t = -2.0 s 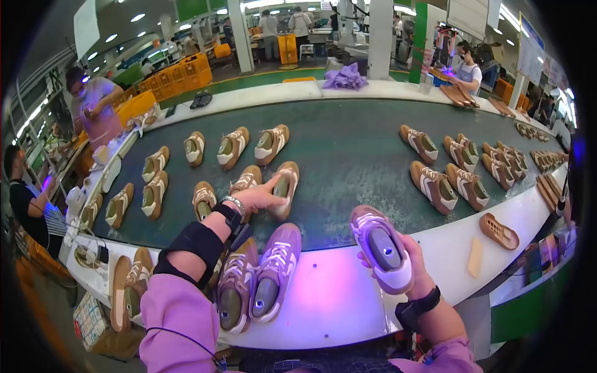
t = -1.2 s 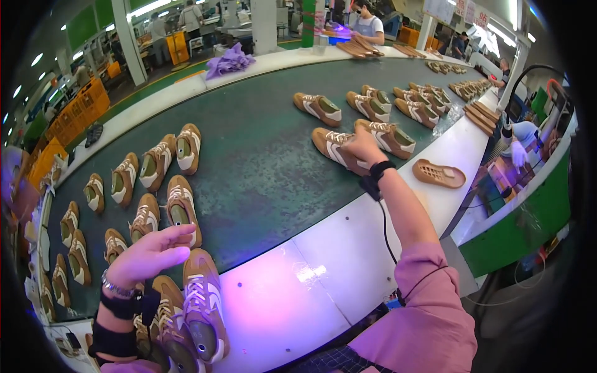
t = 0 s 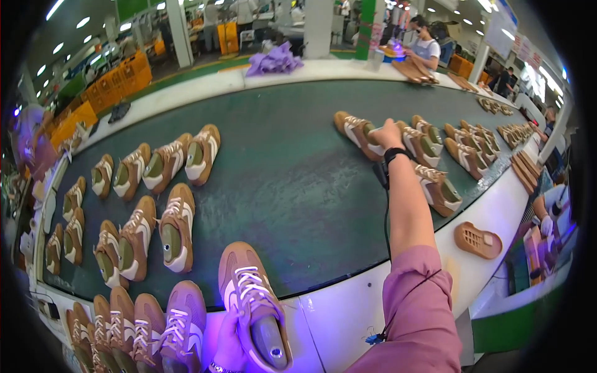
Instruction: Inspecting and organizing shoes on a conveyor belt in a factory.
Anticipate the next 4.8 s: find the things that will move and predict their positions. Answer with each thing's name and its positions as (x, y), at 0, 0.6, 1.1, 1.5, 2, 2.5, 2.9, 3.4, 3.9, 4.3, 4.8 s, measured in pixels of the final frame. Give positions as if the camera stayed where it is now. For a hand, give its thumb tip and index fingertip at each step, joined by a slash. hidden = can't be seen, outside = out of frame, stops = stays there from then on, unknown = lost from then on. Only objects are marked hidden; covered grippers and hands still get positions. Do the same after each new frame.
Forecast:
tan sneaker with white stripe: (254, 306) (255, 310) (237, 342) (235, 331) (243, 321) (263, 321) (235, 339) (196, 356) (201, 355) (202, 350) (201, 363)
tan sneaker with white stripe: (359, 134) (354, 172) (356, 291) (307, 294) (300, 281) (319, 291) (349, 282) (373, 298) (368, 303) (368, 297) (378, 299)
left hand: (237, 306)/(266, 297) (239, 292)/(272, 284) (216, 324)/(280, 305) (219, 324)/(252, 304) (228, 305)/(251, 291) (244, 308)/(265, 296) (213, 310)/(230, 281) (180, 332)/(189, 300) (185, 334)/(194, 301) (189, 332)/(198, 301) (201, 346)/(197, 312)
right hand: (371, 133)/(388, 124) (356, 180)/(359, 178) (388, 346)/(362, 287) outside/(357, 294) (314, 313)/(318, 270) (340, 314)/(311, 284) (375, 287)/(350, 260) (399, 315)/(371, 283) (394, 320)/(364, 291) (389, 313)/(362, 286) (394, 314)/(374, 285)

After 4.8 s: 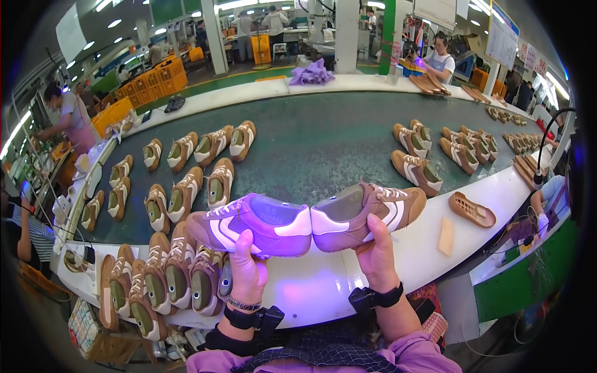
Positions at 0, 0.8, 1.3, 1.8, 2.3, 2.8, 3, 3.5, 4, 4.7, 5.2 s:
tan sneaker with white stripe: (252, 227) (350, 244) (358, 273) stops
tan sneaker with white stripe: (367, 217) (398, 245) (418, 249) (398, 248) (376, 252) (367, 228) (377, 218) (392, 216) (394, 218) (397, 219) (403, 216)
tan sneaker with white stripe: (226, 275) (226, 275) (243, 258) (292, 265) (300, 257) (302, 240) (291, 234) (297, 226) (307, 226) (313, 226) (316, 226)
left hand: (249, 231)/(249, 216) (331, 249)/(347, 251) (242, 252)/(230, 244) (293, 268)/(287, 256) (264, 267)/(293, 261) (266, 229)/(292, 210) (259, 228)/(268, 208) (265, 226)/(271, 210) (274, 225)/(279, 210) (278, 228)/(284, 213) (282, 230)/(281, 212)
right hand: (373, 216)/(362, 203) (417, 233)/(399, 225) (447, 250)/(413, 232) (422, 251)/(389, 246) (415, 251)/(353, 251) (399, 209)/(365, 199) (401, 213)/(377, 196) (410, 215)/(386, 203) (410, 218)/(387, 207) (410, 218)/(391, 207) (413, 219)/(397, 204)

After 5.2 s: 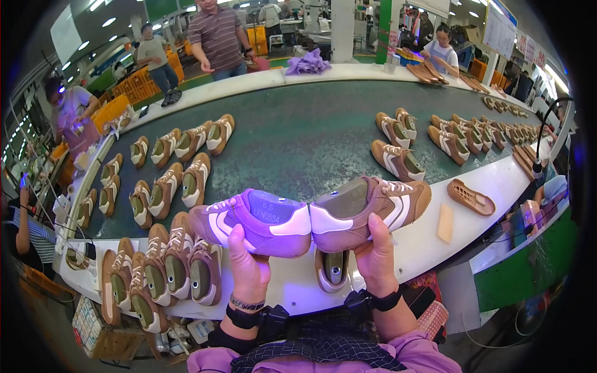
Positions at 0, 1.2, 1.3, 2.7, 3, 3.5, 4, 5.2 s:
tan sneaker with white stripe: (332, 268) (332, 268) (332, 268) (332, 268) (347, 238) (290, 233) (296, 221) (296, 221)
tan sneaker with white stripe: (368, 213) (371, 213) (372, 213) (436, 218) (442, 219) stops
tan sneaker with white stripe: (252, 224) (281, 225) (283, 225) (267, 254) (268, 254) (259, 252) (256, 251) hidden
tan sneaker with white stripe: (397, 161) (397, 161) (397, 161) (397, 161) (397, 161) (397, 161) (397, 161) (253, 241)
left hand: (238, 225)/(243, 207) (257, 221)/(268, 205) (258, 221)/(269, 205) (252, 262)/(264, 254) (287, 280)/(250, 254) (260, 280)/(241, 254) (249, 280)/(230, 256) (237, 239)/(255, 229)
right hand: (376, 216)/(363, 199) (389, 211)/(369, 195) (390, 211)/(370, 196) (442, 244)/(450, 230) (346, 267)/(362, 236) (276, 271)/(303, 237) (361, 171)/(369, 166) (379, 130)/(386, 129)

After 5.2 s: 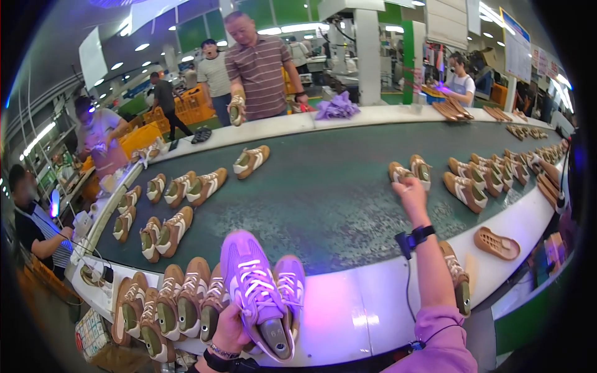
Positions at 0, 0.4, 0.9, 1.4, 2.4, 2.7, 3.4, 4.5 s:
tan sneaker with white stripe: (256, 294) (257, 296) (259, 299) (269, 292) (278, 310) (288, 309) (277, 310) (259, 310)
tan sneaker with white stripe: (402, 178) (400, 184) (379, 212) (386, 209) (326, 296) (328, 293) (318, 296) (288, 314)
right hand: (390, 185)/(399, 183) (403, 196)/(414, 194) (379, 217)/(388, 217) (405, 222)/(393, 216) (357, 331)/(336, 286) (344, 337)/(345, 284) (331, 341)/(346, 281) (316, 319)/(303, 286)

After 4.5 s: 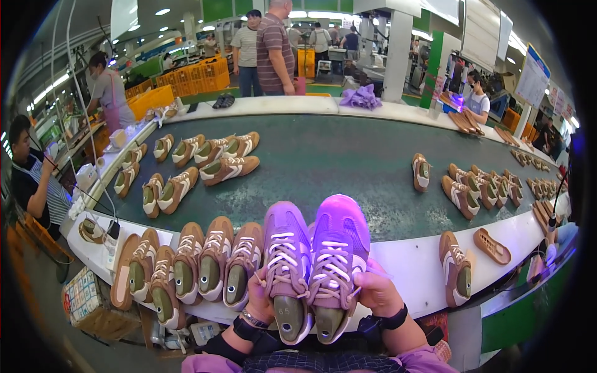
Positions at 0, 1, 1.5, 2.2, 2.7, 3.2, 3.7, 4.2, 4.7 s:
tan sneaker with white stripe: (287, 270) (315, 276) (375, 283) (386, 282) stops
tan sneaker with white stripe: (337, 267) (373, 272) (417, 272) (406, 254) stops
beige rubber cleaning pad: (471, 258) (471, 258) (471, 258) (471, 258) (471, 258) (471, 258) (470, 257) (493, 233) (423, 205)
left hand: (255, 267)/(280, 260) (292, 273)/(318, 268) (352, 273)/(364, 267) (421, 256)/(403, 226) (413, 255)/(397, 226) (414, 253)/(396, 222) (418, 253)/(397, 215) (420, 245)/(397, 203) (418, 244)/(403, 199)
right hand: (357, 276)/(336, 248) (394, 275)/(366, 260) (435, 273)/(410, 259) (422, 242)/(407, 235) (421, 235)/(411, 229) (443, 232)/(446, 226) (461, 263)/(477, 258) (501, 233)/(489, 219) (413, 217)/(433, 190)

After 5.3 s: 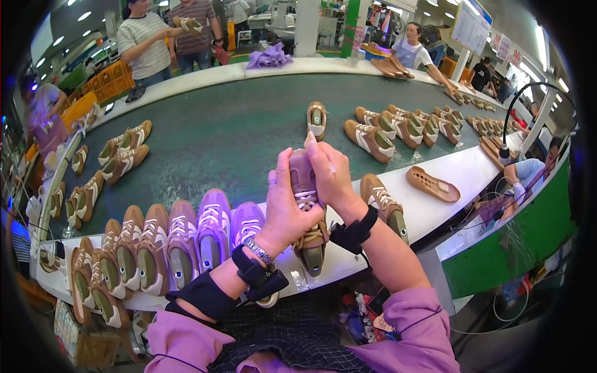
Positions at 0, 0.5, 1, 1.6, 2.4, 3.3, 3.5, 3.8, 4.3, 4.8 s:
tan sneaker with white stripe: (307, 211) (314, 210) (316, 212) (311, 211) (320, 219) (330, 209) (332, 206) (338, 210) (329, 195) (337, 196)
beige rubber cleaning pad: (312, 143) (321, 141) (317, 134) (331, 187) (337, 184) (357, 174) (348, 170) (344, 140) (345, 133) (348, 130)
left hand: (319, 202)/(291, 148) (319, 200)/(296, 150) (319, 202)/(298, 152) (317, 201)/(295, 151) (306, 175)/(311, 162) (328, 193)/(322, 160) (326, 181)/(327, 159) (337, 181)/(331, 155) (340, 183)/(324, 156) (342, 186)/(331, 158)
right hand: (312, 143)/(311, 155) (317, 142)/(319, 144) (324, 127)/(316, 151) (332, 167)/(319, 175) (332, 185)/(327, 179) (361, 139)/(343, 151) (352, 131)/(323, 150) (339, 135)/(318, 163) (333, 140)/(325, 160) (338, 136)/(329, 158)

